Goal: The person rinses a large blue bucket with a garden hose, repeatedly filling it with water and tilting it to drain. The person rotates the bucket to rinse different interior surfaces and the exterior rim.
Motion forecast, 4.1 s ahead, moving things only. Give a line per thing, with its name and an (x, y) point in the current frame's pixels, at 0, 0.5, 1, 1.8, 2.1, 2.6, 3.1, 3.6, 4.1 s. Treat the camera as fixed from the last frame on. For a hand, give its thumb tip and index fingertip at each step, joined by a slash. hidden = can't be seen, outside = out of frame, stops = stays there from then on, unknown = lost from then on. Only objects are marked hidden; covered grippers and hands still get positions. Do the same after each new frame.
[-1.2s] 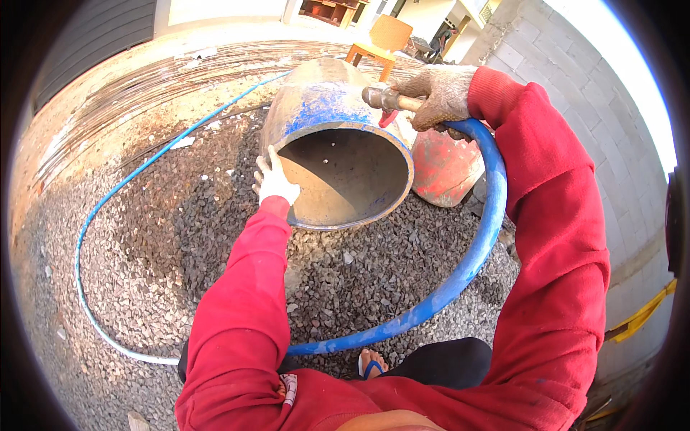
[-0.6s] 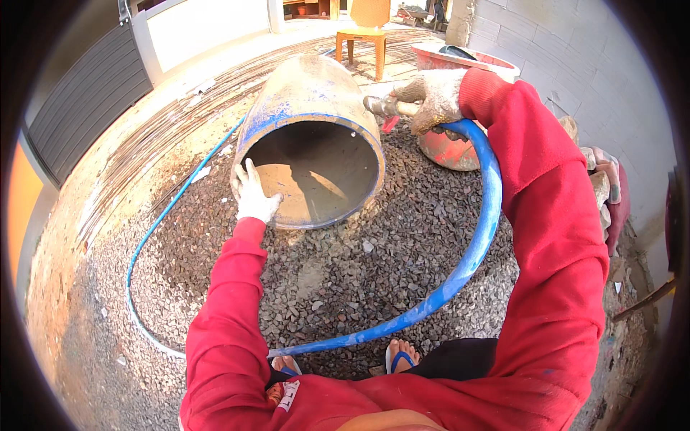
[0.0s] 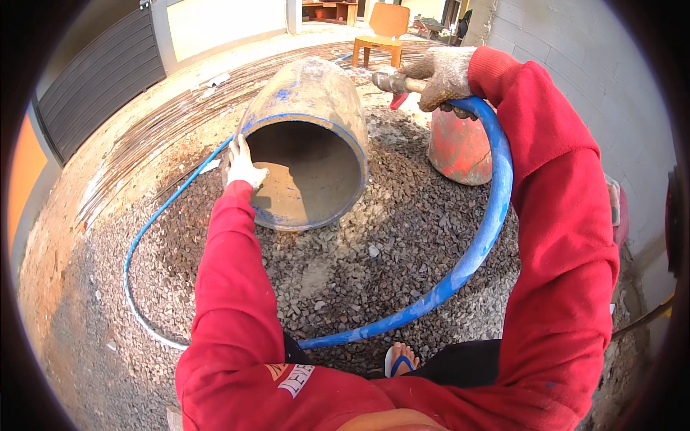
blue garden hose with nozzle: (500, 156) (481, 128) (483, 138) (475, 223) (462, 253) (460, 255) (465, 263) (456, 252) (457, 249)
left hand: (266, 171)/(239, 132) (273, 171)/(243, 132) (277, 170)/(245, 133) (258, 176)/(232, 138) (232, 186)/(226, 139) (231, 270)/(229, 232) (249, 283)/(245, 245) (253, 284)/(251, 245) (256, 284)/(251, 247)
right hand: (429, 105)/(417, 95) (397, 79)/(367, 64) (400, 91)/(371, 78) (422, 162)/(402, 134) (431, 203)/(415, 172) (425, 196)/(411, 162) (426, 203)/(413, 169) (433, 188)/(426, 158) (430, 181)/(419, 149)

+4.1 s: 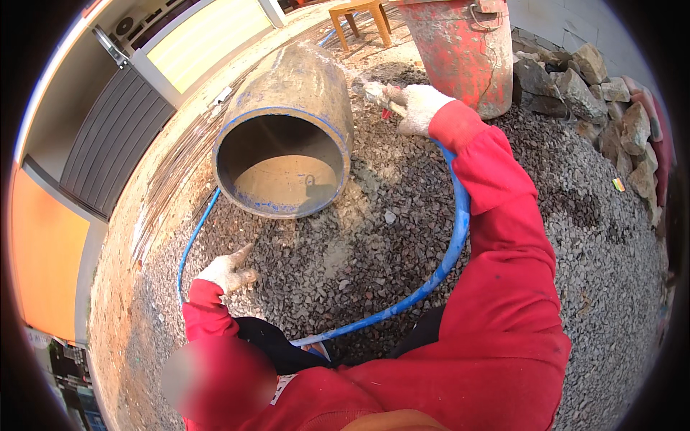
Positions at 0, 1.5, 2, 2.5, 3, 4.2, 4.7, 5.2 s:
blue garden hose with nozzle: (461, 199) (478, 237) (471, 248) (458, 220) (447, 216) (465, 250) (457, 236) (438, 223)
left hand: (255, 278)/(249, 244) (246, 276)/(242, 246) (244, 276)/(240, 248) (243, 278)/(240, 249) (251, 282)/(244, 250) (253, 281)/(247, 250) (244, 296)/(239, 263) (254, 287)/(254, 251)
right hand: (402, 128)/(381, 97) (426, 188)/(405, 172) (419, 195)/(408, 187) (416, 145)/(417, 135) (408, 125)/(413, 124) (414, 214)/(401, 209) (380, 217)/(376, 207) (372, 194)/(379, 181)

